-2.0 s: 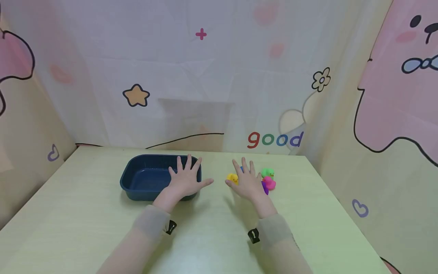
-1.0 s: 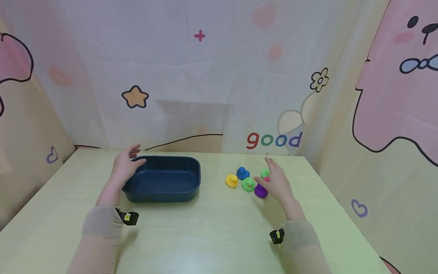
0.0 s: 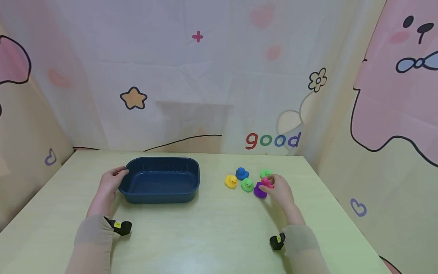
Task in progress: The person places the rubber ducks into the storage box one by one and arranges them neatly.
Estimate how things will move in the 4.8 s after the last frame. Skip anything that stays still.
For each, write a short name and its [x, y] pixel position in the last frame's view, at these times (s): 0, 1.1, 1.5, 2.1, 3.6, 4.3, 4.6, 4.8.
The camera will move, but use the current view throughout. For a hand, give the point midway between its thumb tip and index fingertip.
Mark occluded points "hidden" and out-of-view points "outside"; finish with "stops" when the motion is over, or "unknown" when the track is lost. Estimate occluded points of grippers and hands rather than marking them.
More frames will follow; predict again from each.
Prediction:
dark blue storage box: [159, 180] [168, 182] [177, 182] [185, 183] stops
left hand: [134, 166] [144, 167] [152, 168] [159, 170] stops
right hand: [263, 180] [259, 184] [259, 181] [256, 186] [257, 180] [254, 191] stops

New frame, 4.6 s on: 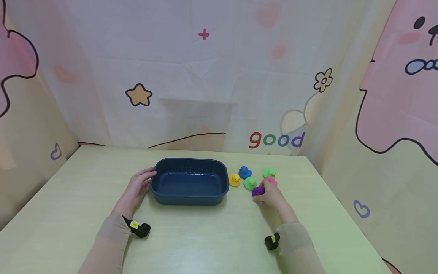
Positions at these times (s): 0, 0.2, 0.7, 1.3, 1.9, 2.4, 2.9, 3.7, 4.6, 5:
dark blue storage box: [189, 181] [189, 181] [189, 181] [189, 182] [190, 182] [192, 183] [195, 185] stops
purple rubber duck: [259, 193] [260, 190] [261, 185] [253, 174] [218, 164] [193, 166] [180, 172] [175, 181] stops
right hand: [257, 190] [258, 188] [259, 182] [251, 170] [219, 161] [196, 164] [183, 170] [180, 179] [205, 163] [245, 153]

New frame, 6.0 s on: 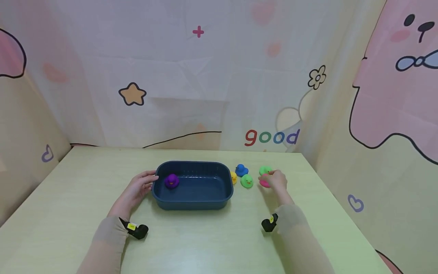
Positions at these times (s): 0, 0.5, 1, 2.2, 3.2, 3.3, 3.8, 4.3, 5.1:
pink rubber duck: [265, 182] [265, 179] [266, 178] [263, 184] [263, 185] [263, 185] [266, 179] [267, 176] [255, 167]
right hand: [264, 174] [264, 176] [265, 175] [263, 181] [262, 182] [263, 181] [265, 175] [266, 173] [255, 163]

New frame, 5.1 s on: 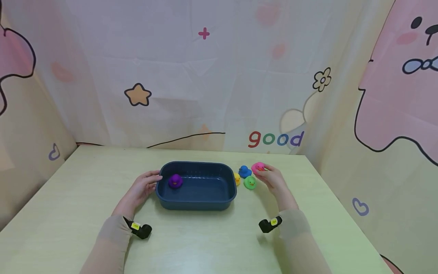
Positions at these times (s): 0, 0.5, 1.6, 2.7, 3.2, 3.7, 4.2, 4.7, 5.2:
pink rubber duck: [258, 168] [226, 159] [194, 171] [193, 181] stops
right hand: [258, 165] [228, 157] [198, 168] [197, 179] [200, 174] [226, 156] [256, 156] [268, 161] [269, 167]

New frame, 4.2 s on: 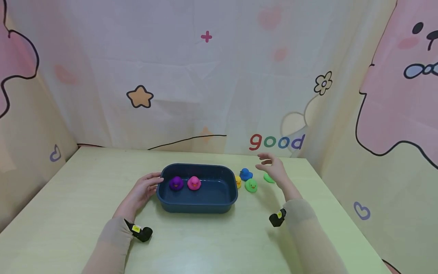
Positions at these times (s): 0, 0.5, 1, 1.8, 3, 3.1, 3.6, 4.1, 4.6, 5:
green rubber duck: [268, 177] [268, 177] [268, 177] [270, 176] [270, 175] [270, 175] [268, 173] [257, 164] [236, 159] [223, 165]
right hand: [257, 158] [269, 163] [270, 169] [269, 172] [268, 172] [268, 172] [266, 170] [257, 162] [239, 157] [225, 163]

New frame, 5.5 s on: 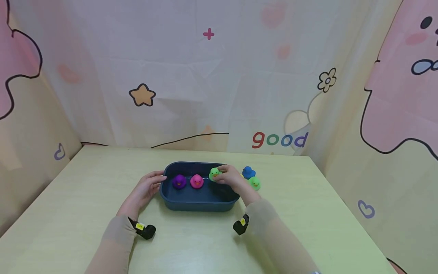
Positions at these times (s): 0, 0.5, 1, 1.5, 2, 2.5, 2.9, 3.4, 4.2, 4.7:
right hand: [217, 171] [215, 179] [216, 180] [217, 177] [234, 161] [253, 168] [255, 178] [254, 180] [256, 175] [258, 175]

